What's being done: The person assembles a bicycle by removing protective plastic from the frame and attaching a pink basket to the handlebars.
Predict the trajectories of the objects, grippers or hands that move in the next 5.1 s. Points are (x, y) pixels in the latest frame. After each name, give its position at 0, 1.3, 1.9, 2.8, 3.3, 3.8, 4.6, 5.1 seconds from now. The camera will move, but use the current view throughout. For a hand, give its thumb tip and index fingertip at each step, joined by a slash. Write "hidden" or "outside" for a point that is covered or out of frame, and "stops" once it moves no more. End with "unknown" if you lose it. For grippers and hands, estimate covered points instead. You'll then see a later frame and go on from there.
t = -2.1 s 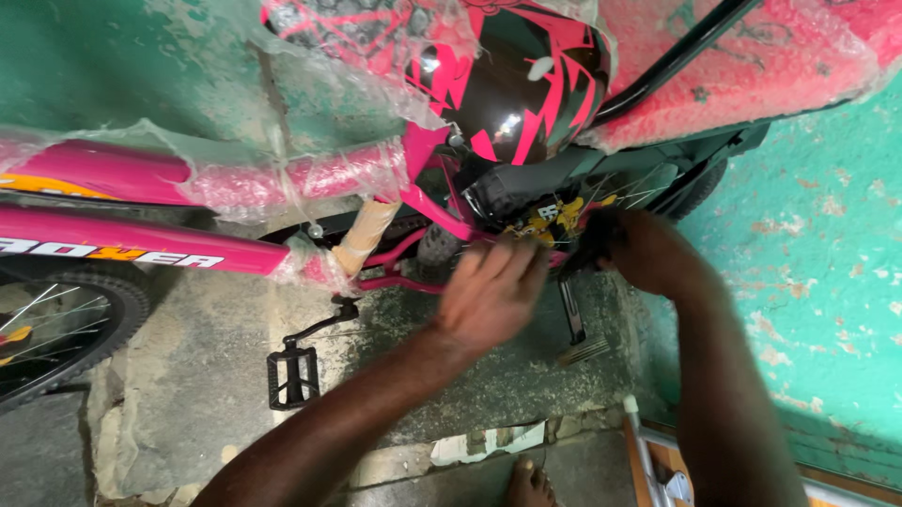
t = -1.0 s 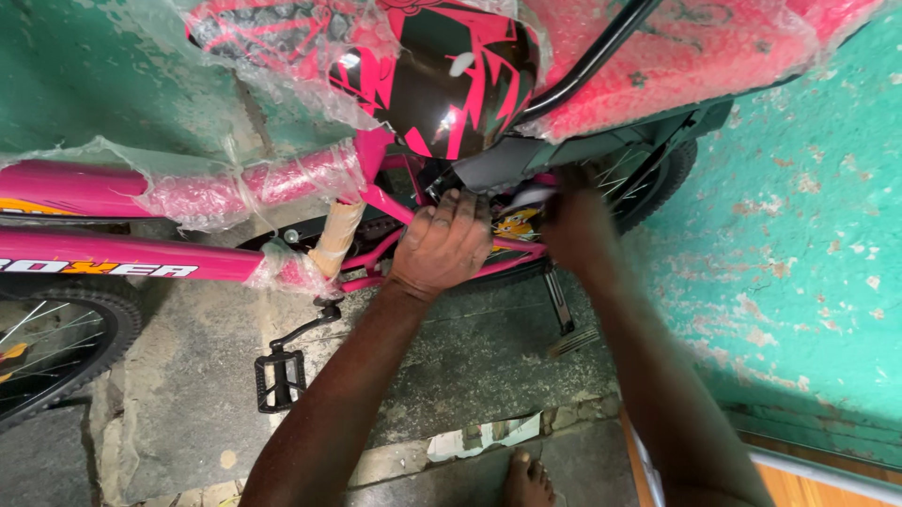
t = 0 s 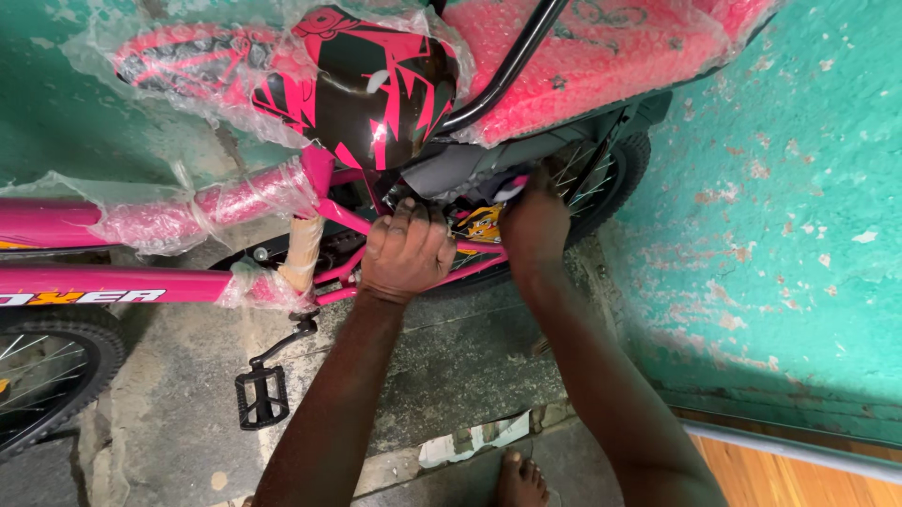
dark cloth with pink and white stripes: (516, 184) (501, 185) (492, 192) (526, 178) (515, 182) (550, 176) (561, 150) (611, 136)
left hand: (445, 230)/(433, 212) (444, 224)/(443, 190) stops
right hand: (515, 198)/(532, 172) (504, 194)/(519, 172) (500, 201)/(509, 180) (548, 176)/(557, 165) (524, 181)/(533, 164) (570, 175)/(579, 158) (565, 157)/(582, 125) (609, 141)/(628, 126)

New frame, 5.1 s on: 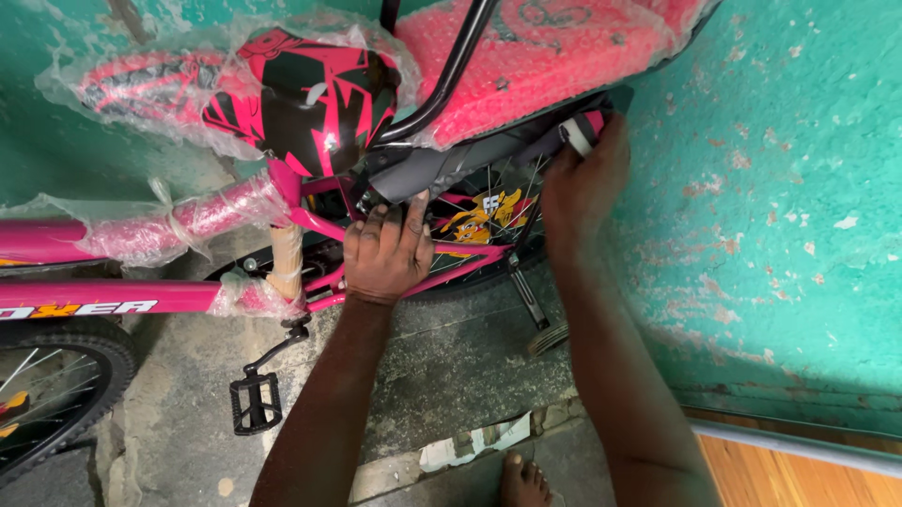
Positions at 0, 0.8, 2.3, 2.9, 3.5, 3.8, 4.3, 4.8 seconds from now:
dark cloth with pink and white stripes: (578, 132) (574, 134) (540, 170) (583, 171) (625, 172) (606, 121) (623, 134) (620, 127)
left hand: (422, 228)/(419, 193) (551, 111)/(595, 26) (586, 84)/(569, 17) (555, 198)/(544, 194) (551, 196)/(546, 189) (551, 195)/(543, 190) (553, 203)/(540, 195) (586, 139)/(603, 97)
right hand: (576, 138)/(593, 122) (560, 141)/(609, 121) (531, 169)/(560, 155) (506, 234)/(518, 213) (611, 176)/(625, 159) (601, 129)/(617, 105) (622, 138)/(636, 121) (603, 138)/(619, 119)

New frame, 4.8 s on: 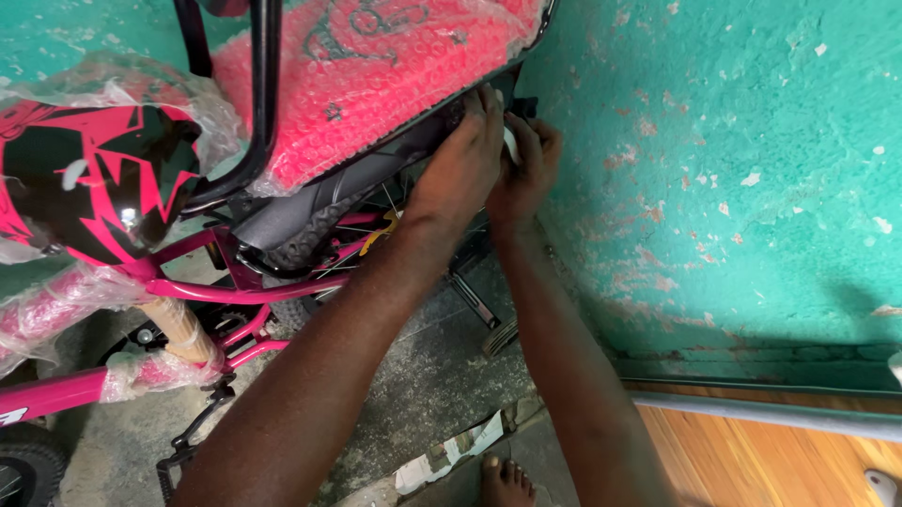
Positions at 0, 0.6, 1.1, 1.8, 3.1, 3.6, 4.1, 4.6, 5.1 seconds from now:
dark cloth with pink and white stripes: (516, 127) (521, 130) (526, 120) (529, 128) (512, 165) (512, 188) (500, 220) (506, 226) (492, 246)
left hand: (480, 147)/(487, 99) (483, 127)/(469, 106) (491, 126)/(474, 107) (487, 141)/(469, 114) (486, 139)/(468, 110) (487, 136)/(470, 111) (494, 132)/(478, 99) (448, 316)/(453, 297) (444, 322)/(443, 292)
right hand: (502, 140)/(513, 119) (519, 136)/(520, 131) (515, 132)/(529, 127) (525, 144)/(537, 123) (481, 156)/(509, 156) (506, 194)/(527, 185) (504, 224)/(510, 205) (502, 239)/(515, 215) (488, 251)/(500, 240)

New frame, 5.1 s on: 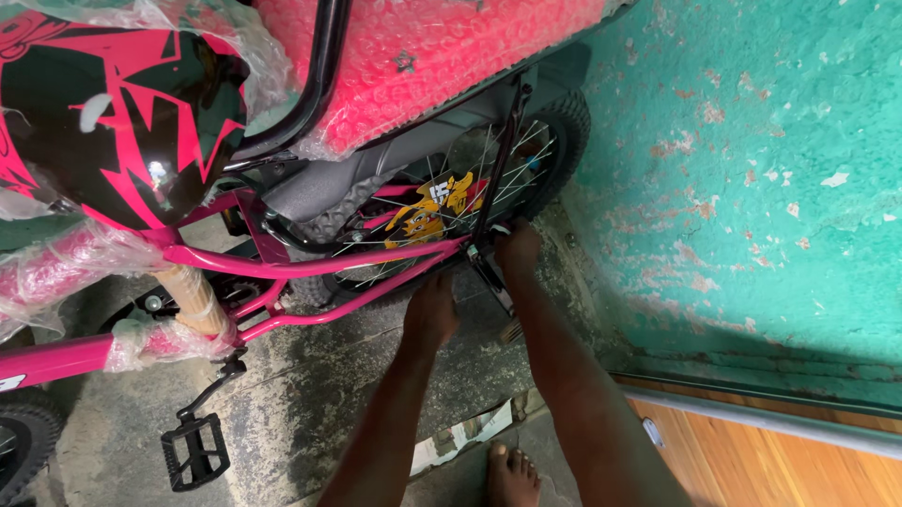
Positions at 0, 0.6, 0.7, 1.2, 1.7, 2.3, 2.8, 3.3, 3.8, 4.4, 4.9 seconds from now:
dark cloth with pink and white stripes: (500, 231) (475, 269) (474, 271) (440, 273) (419, 290) (403, 294) (385, 285) (359, 283) (362, 309) (255, 313) (265, 284)
left hand: (448, 303)/(449, 273) (462, 281)/(459, 250) (466, 276)/(460, 246) (430, 295)/(429, 286) (416, 285)/(411, 275) (393, 300)/(391, 275) (344, 311)/(325, 320) (343, 310)/(339, 316) (342, 314)/(329, 315) (271, 321)/(237, 317) (294, 301)/(267, 274)
right hand: (496, 236)/(509, 226) (468, 244)/(465, 249) (468, 246)/(464, 253) (506, 254)/(512, 256) (414, 295)/(408, 285) (406, 268)/(408, 262) (377, 278)/(379, 275) (350, 284)/(359, 284) (375, 305)/(368, 289) (300, 332)/(291, 316) (316, 318)/(296, 309)

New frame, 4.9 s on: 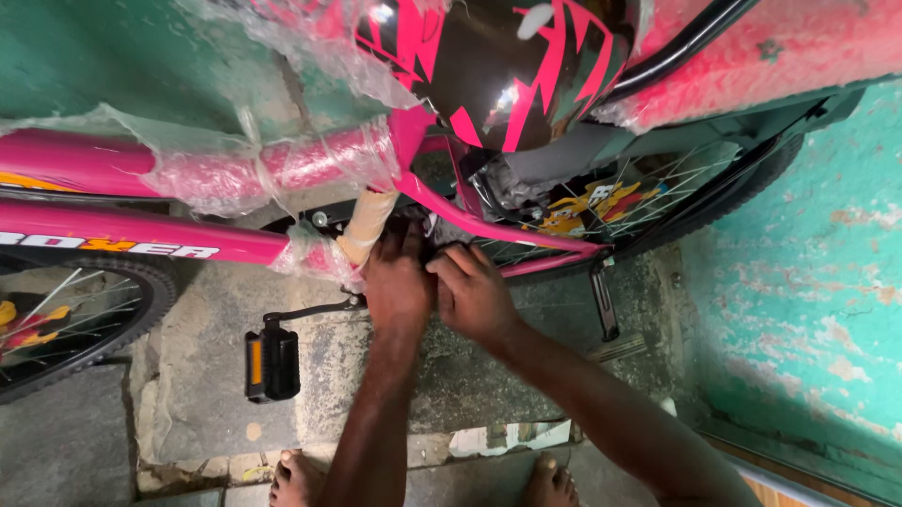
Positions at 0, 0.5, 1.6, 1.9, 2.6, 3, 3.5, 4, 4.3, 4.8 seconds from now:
dark cloth with pink and white stripes: (403, 230) (406, 229) (399, 230) (408, 217) (408, 225) (373, 195) (369, 232) (329, 223) (263, 252) (307, 250)
left hand: (422, 255)/(409, 221) (412, 232)/(397, 233) (402, 239)/(384, 228) (413, 217)/(397, 205) (396, 239)/(381, 236) (380, 218)/(359, 199) (333, 227)/(325, 216) (319, 245)/(305, 217) (255, 254)/(231, 237) (307, 253)/(303, 219)
right hand: (445, 279)/(432, 264) (439, 278)/(425, 255) (447, 273)/(439, 256) (448, 274)/(442, 249) (434, 262)/(434, 251) (413, 203)/(407, 186) (363, 245)/(380, 250) (347, 207)/(340, 191) (319, 218)/(323, 195) (315, 212)/(328, 193)

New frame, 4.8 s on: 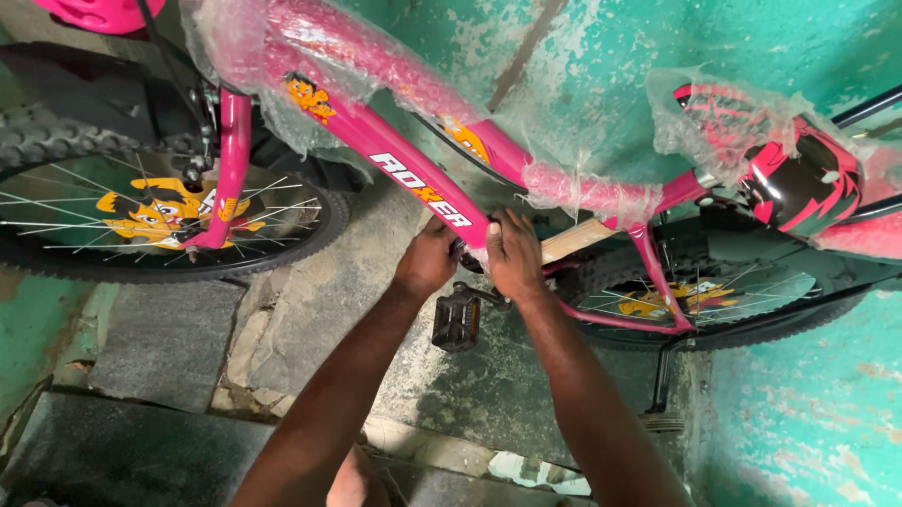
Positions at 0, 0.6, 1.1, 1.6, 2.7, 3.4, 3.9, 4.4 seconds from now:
dark cloth with pink and white stripes: (457, 249) (446, 242) (457, 262) (461, 265) (436, 237) (440, 222) (450, 200) (394, 154)
left hand: (454, 251)/(467, 224) (459, 243)/(438, 242) (476, 266)/(473, 267) (465, 249)/(472, 249) (455, 239)/(439, 238) (453, 230)/(434, 218) (467, 245)/(481, 202) (432, 196)/(438, 172)
right hand: (491, 223)/(494, 212) (496, 212)/(490, 216) (494, 211)/(488, 216) (499, 211)/(492, 222) (494, 210)/(486, 219) (500, 206)/(491, 217) (484, 213)/(492, 198) (479, 202)/(472, 206)

